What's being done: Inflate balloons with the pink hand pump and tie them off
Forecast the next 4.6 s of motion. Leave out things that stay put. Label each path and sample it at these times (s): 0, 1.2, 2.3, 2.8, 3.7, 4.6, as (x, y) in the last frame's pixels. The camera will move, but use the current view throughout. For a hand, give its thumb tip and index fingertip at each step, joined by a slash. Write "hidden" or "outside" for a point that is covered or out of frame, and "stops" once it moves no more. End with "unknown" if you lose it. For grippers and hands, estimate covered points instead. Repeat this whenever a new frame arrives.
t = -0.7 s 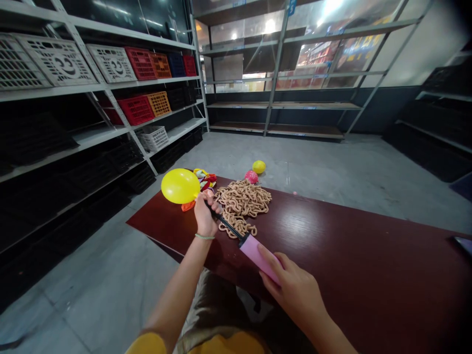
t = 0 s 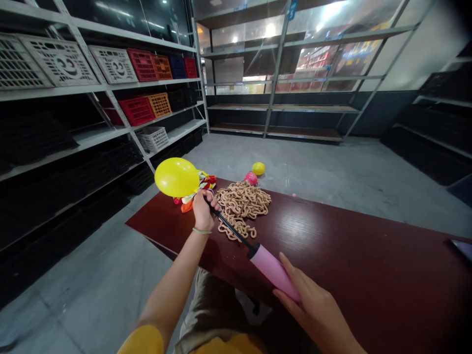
yellow balloon: (177, 177) (189, 187) (201, 184) (185, 179) (191, 180) (193, 178)
pink hand pump: (270, 267) (265, 258) (254, 250) (282, 272) (284, 274) (281, 270)
left hand: (207, 188)/(207, 195) (217, 198)/(219, 206) (223, 202)/(226, 211) (211, 190)/(212, 198) (214, 194)/(215, 201) (216, 191)/(217, 198)
right hand: (280, 285)/(281, 254) (273, 270)/(271, 244) (262, 267)/(260, 243) (292, 290)/(287, 260) (295, 293)/(290, 263) (292, 291)/(288, 259)

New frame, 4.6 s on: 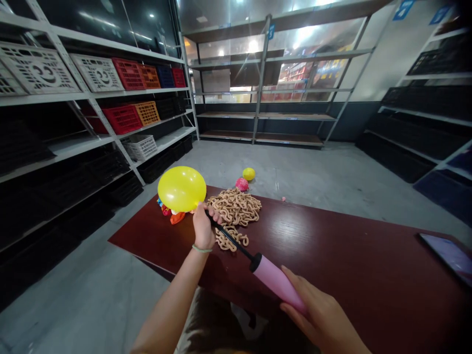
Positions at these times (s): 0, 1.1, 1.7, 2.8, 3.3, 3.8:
yellow balloon: (182, 189) (183, 188) (194, 196) (191, 197) (188, 186) (189, 183)
pink hand pump: (274, 278) (276, 274) (257, 269) (256, 261) (273, 224) (260, 220)
left hand: (206, 201)/(207, 208) (208, 200)/(210, 208) (220, 212)/(222, 221) (214, 213)/(218, 221) (207, 207)/(212, 211) (212, 213)/(214, 217)
right hand: (286, 299)/(280, 266) (288, 291)/(281, 263) (266, 286)/(263, 259) (266, 280)/(263, 253) (284, 239)/(282, 220) (270, 230)/(268, 215)

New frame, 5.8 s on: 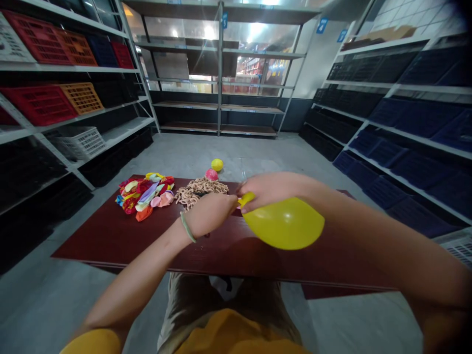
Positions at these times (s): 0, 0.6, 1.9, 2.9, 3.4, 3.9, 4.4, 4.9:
yellow balloon: (284, 222) (269, 258) (245, 269) (247, 266) (252, 261) (241, 246) (231, 227) (231, 229)
left hand: (234, 206)/(232, 209) (214, 225)/(212, 231) (215, 221)/(211, 218) (216, 214)/(208, 217) (207, 223)/(209, 227) (202, 216)/(202, 220) (193, 215)/(195, 219) (194, 213)/(195, 217)
right hand: (241, 165)/(257, 167) (227, 224)/(234, 231) (214, 222)/(211, 230) (213, 222)/(214, 230) (216, 224)/(221, 232) (204, 210)/(209, 218) (206, 190)/(210, 192) (211, 182)/(212, 184)

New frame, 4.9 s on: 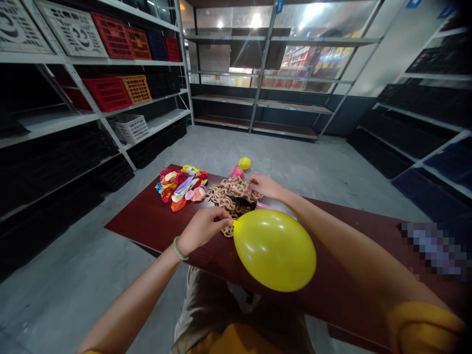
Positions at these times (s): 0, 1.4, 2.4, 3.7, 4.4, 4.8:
yellow balloon: (274, 250) (309, 277) (305, 179) (309, 229) (324, 232) (341, 253)
short beige rope piece: (249, 185) (262, 207) (262, 191) (297, 210) (311, 207) (306, 216)
left hand: (232, 221)/(232, 224) (258, 222)/(257, 226) (256, 184)/(258, 188) (288, 223)/(291, 210) (311, 222)/(303, 226) (311, 224)/(302, 233)
right hand: (250, 186)/(250, 189) (271, 203)/(274, 208) (260, 212)/(270, 202) (321, 205)/(313, 204) (330, 201)/(313, 198) (309, 204)/(307, 208)

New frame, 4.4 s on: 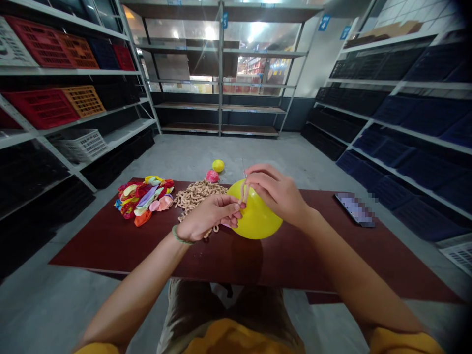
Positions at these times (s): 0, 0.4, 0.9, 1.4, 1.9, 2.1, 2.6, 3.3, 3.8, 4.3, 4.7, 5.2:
yellow balloon: (255, 210) (263, 223) (265, 232) (251, 219) (229, 210) (236, 186) (218, 187) (241, 188) (243, 189) (244, 189) (239, 187) (230, 180)
short beige rope piece: (244, 193) (239, 201) (229, 201) (225, 199) (215, 197) (211, 199) (207, 205) (224, 200) (220, 204) (220, 206) (217, 206) (215, 211)
left hand: (245, 205)/(244, 210) (244, 206)/(242, 216) (241, 208)/(238, 222) (229, 198)/(231, 213) (214, 196)/(215, 202) (212, 198)/(213, 201) (214, 209)/(211, 213) (229, 207)/(227, 211) (225, 205)/(224, 208) (229, 208)/(225, 209) (225, 207)/(223, 210) (223, 209)/(223, 209)
right hand: (254, 185)/(245, 185) (235, 190)/(237, 194) (225, 191)/(223, 192) (232, 199)/(227, 200) (224, 203)/(223, 205) (222, 207)/(222, 211) (218, 205)/(207, 202) (232, 194)/(228, 195) (230, 201)/(229, 203) (230, 206)/(229, 206) (229, 207)/(228, 208) (227, 207)/(226, 210)

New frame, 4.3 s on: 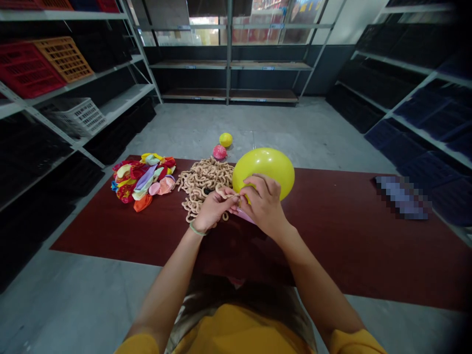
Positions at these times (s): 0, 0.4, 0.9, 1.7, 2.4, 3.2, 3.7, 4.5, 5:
yellow balloon: (263, 173) (255, 169) (243, 161) (250, 167) (249, 170) (257, 174) (253, 174) (255, 174) (247, 167)
left hand: (241, 198)/(237, 198) (236, 195)/(234, 199) (233, 198)/(233, 197) (232, 194)/(228, 192) (232, 196)/(229, 194) (232, 195)/(232, 195) (229, 192)/(230, 191) (226, 188)/(227, 189) (225, 187)/(225, 189)
right hand: (243, 195)/(242, 195) (242, 196)/(240, 197) (239, 197)/(238, 200) (237, 193)/(237, 194) (238, 194)/(238, 195) (245, 191)/(246, 195) (244, 194)/(241, 186) (242, 200)/(241, 200) (256, 195)/(267, 176)

